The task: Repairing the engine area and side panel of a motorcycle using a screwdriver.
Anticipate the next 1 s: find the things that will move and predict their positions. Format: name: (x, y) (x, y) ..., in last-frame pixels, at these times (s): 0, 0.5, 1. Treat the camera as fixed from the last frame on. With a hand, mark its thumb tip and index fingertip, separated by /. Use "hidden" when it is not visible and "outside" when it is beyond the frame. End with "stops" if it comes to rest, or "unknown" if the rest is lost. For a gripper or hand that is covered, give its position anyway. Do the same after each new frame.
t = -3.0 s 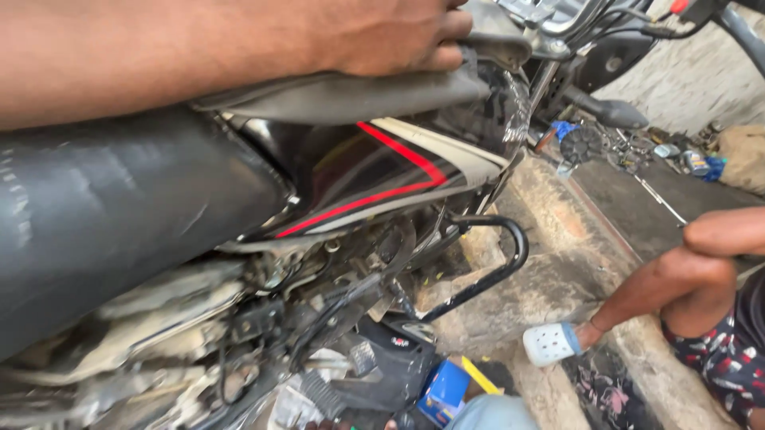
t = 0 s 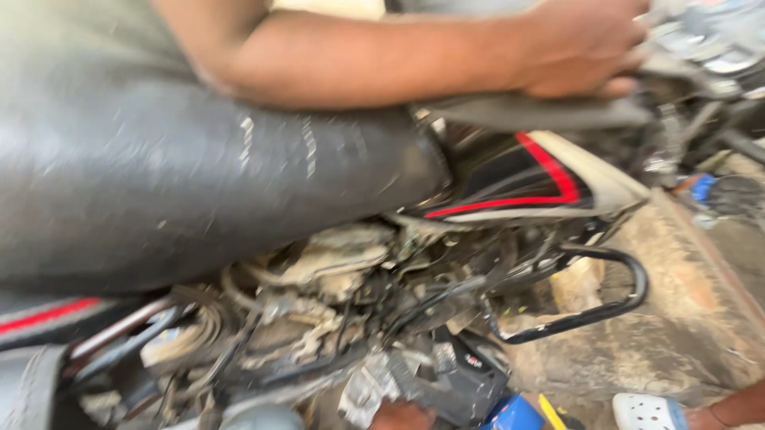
left hand: (568, 197)/(551, 165) (569, 85)/(560, 75) (559, 78)/(555, 67)

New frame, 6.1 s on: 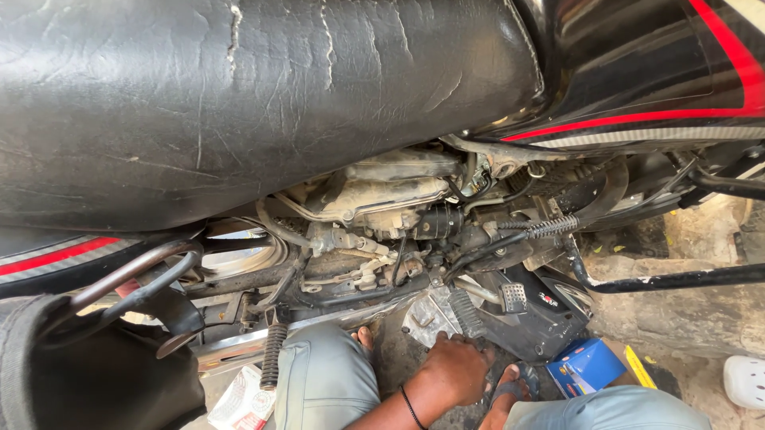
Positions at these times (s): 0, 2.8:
left hand: (483, 387)/(480, 356) (454, 221)/(443, 227)

